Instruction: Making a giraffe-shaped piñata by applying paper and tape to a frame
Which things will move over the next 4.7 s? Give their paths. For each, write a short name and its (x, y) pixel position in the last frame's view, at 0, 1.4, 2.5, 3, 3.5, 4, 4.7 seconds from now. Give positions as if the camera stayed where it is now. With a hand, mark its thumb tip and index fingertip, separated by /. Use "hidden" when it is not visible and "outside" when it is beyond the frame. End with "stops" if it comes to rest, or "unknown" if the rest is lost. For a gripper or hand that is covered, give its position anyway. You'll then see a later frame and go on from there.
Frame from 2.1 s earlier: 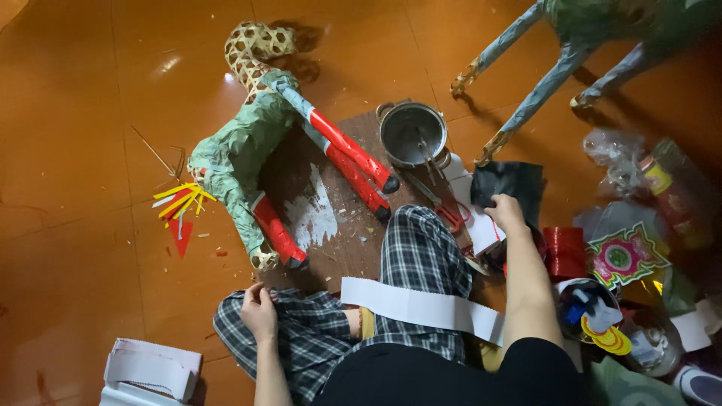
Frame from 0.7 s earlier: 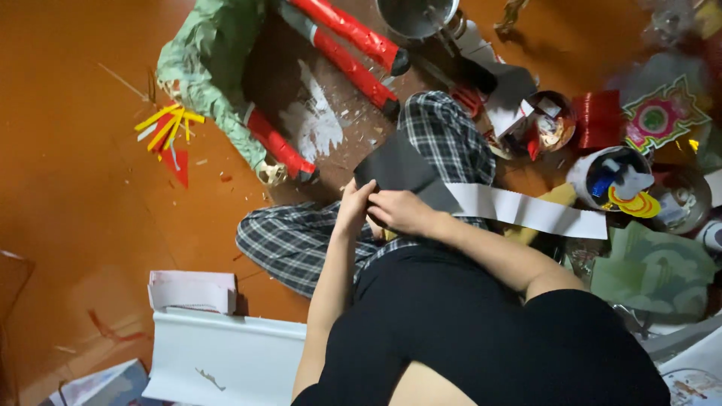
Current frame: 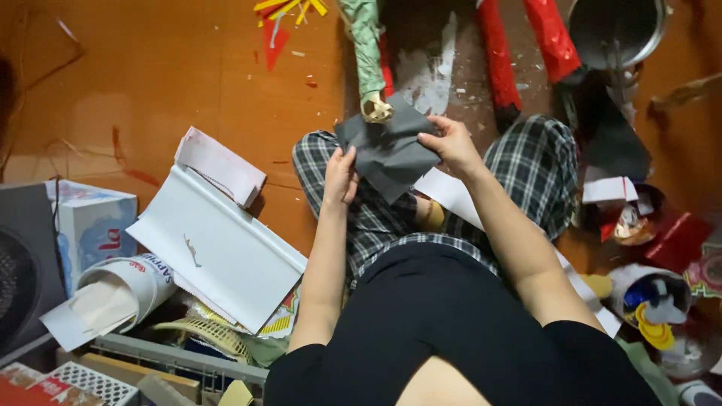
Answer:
giraffe piñata with green body and red legs: (359, 9) (359, 9) (359, 9) (359, 9) (359, 9) outside (337, 78)
black paper sheet: (389, 147) (422, 136) (429, 125) (417, 128) (394, 134) stops
left hand: (354, 145)/(354, 137) (349, 112)/(361, 108) (374, 131)/(375, 123) (381, 144)/(385, 136) (396, 157)/(398, 150) (381, 159)/(385, 152) (375, 150)/(382, 138)
right hand: (414, 139)/(418, 119) (455, 130)/(452, 106) (437, 135)/(447, 113) (432, 131)/(436, 95) (417, 118)/(418, 105) (369, 67)/(366, 81) (357, 82)/(354, 86)

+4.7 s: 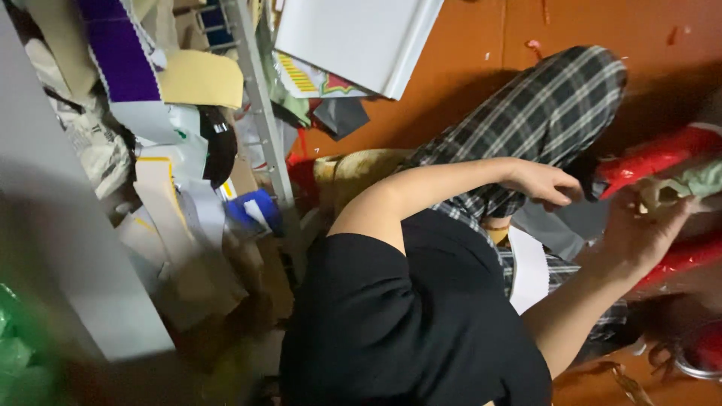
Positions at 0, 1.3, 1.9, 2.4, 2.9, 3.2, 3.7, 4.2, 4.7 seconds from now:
giraffe piñata with green body and red legs: (702, 171) outside outside outside outside outside outside outside outside
left hand: (565, 203)/(577, 205) (593, 78)/(602, 71) (605, 88)/(622, 81) (613, 89)/(617, 80) (584, 77)/(593, 71) (572, 72)/(587, 68) (568, 69)/(582, 63) (563, 81)/(574, 74) (543, 175)/(550, 169)
right hand: (692, 197)/(680, 188) (536, 339)/(514, 329) (472, 363)/(469, 358) (472, 394)/(468, 386) (513, 396)/(507, 391) (512, 392)/(511, 387) (519, 405)/(515, 396) outside outside

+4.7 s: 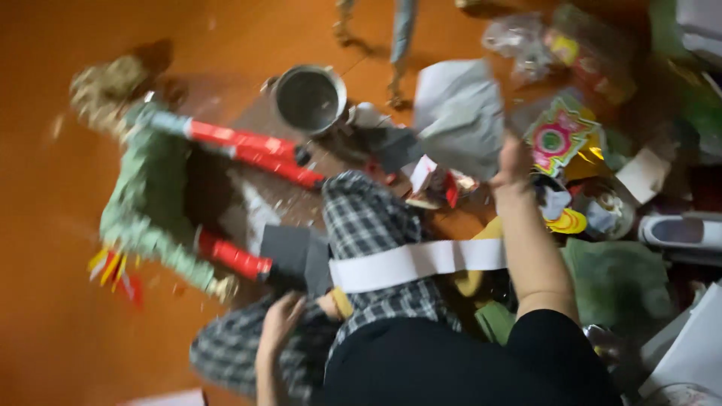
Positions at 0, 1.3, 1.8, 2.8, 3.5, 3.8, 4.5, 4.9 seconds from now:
crumpled light grey paper sheet: (458, 118) (312, 296) (326, 266) (317, 233) (316, 252) (311, 248) (311, 259) (326, 264)
left hand: (301, 304)/(297, 296) (273, 280)/(263, 266) (293, 258)/(275, 239) (328, 258)/(329, 252) (306, 266)/(304, 275) (305, 268)/(260, 265) (302, 275)/(292, 262) (308, 279)/(302, 269)
right hand: (479, 138)/(476, 122) (306, 274)/(284, 241) (298, 224)/(306, 223) (324, 202)/(331, 206) (334, 244)/(322, 230) (334, 241)/(320, 225) (333, 237)/(330, 233) (328, 249)/(329, 245)

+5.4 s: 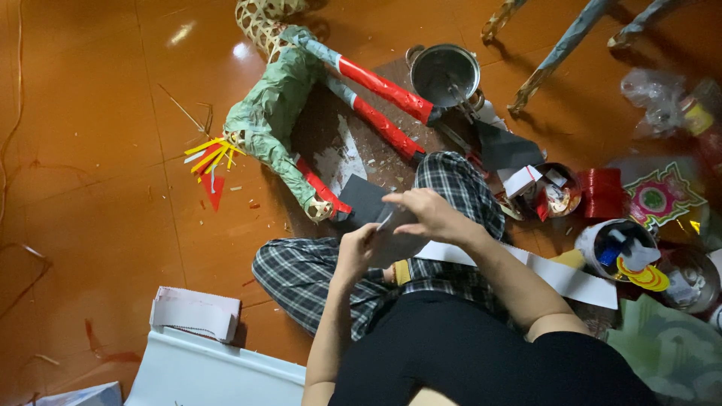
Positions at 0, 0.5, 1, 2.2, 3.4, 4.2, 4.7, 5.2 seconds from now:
giraffe piñata with green body and red legs: (278, 97) (278, 97) (278, 97) (284, 113) (285, 112) (276, 110) (278, 115) (276, 116)
crumpled light grey paper sheet: (395, 235) (390, 233) (376, 262) (340, 234) (333, 234) (321, 216) stops
left hand: (379, 240)/(386, 230) (372, 249)/(375, 244) (364, 266)/(360, 254) (315, 204)/(322, 224) (314, 220)/(308, 211) (322, 211)/(307, 204) (321, 217)/(323, 212) (327, 214)/(323, 212)
right hand: (397, 229)/(385, 201) (412, 205)/(412, 203) (365, 223)/(365, 220) (320, 193)/(332, 195) (314, 204)/(322, 199) (326, 206)/(326, 203) (329, 217)/(328, 216) (339, 222)/(332, 212)

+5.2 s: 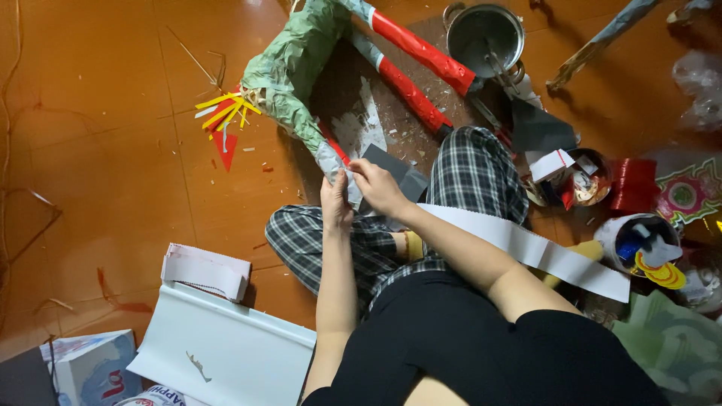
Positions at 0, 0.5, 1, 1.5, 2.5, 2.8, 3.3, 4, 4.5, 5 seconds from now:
giraffe piñata with green body and red legs: (296, 54) (295, 53) (286, 67) (258, 125) (278, 57) (289, 62) (288, 62) (287, 59) (268, 127) (268, 128)
crumpled light grey paper sheet: (338, 171) (345, 177) (337, 175) (333, 183) (319, 168) (325, 171) (320, 171) (320, 171) (323, 178) (326, 180)
left hand: (342, 168)/(337, 165) (342, 167)/(338, 164) (342, 174)/(347, 172) (338, 180)/(345, 178) (329, 178)/(330, 166) (328, 179)/(333, 170) (327, 172)/(329, 173) (327, 173)/(338, 170) (335, 182)/(339, 177) (331, 181)/(338, 181)
right hand: (354, 176)/(348, 165) (359, 178)/(363, 174) (355, 186)/(351, 184) (369, 207)/(344, 193) (326, 184)/(326, 173) (325, 184)/(330, 167) (330, 192)/(330, 175) (327, 186)/(335, 184) (324, 178)/(314, 159) (361, 150)/(362, 141)

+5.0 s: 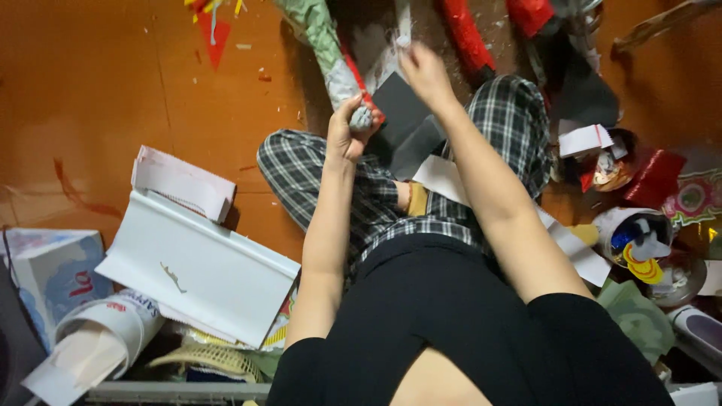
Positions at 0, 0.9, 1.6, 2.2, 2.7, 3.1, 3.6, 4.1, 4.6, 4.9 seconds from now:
giraffe piñata with green body and red legs: (307, 11) outside (278, 16) (278, 16) (284, 26) (281, 23) (289, 19) (287, 14) (276, 1) outside
black paper sheet: (406, 124) (397, 132) (362, 132) (352, 129) (333, 115) (336, 107) (360, 108) (364, 103) (365, 103) (355, 90)
crumpled light grey paper sheet: (350, 96) (349, 90) (346, 95) (346, 95) (336, 77) stops
left hand: (357, 98)/(363, 100) (359, 84)/(357, 78) (330, 136)/(348, 132) (334, 131)/(351, 125) (358, 124)/(353, 117) (345, 104)/(357, 107) (354, 91)/(348, 76) (360, 91)/(349, 76) (363, 87)/(346, 80) (352, 83)/(342, 82)
right hand: (399, 66)/(402, 54) (403, 128)/(398, 108) (383, 123)/(381, 111) (389, 149)/(369, 126) (352, 102)/(356, 97) (355, 97)/(355, 84) (351, 90)/(356, 81) (400, 102)/(401, 100) (367, 103)/(354, 104) (355, 83)/(374, 66)

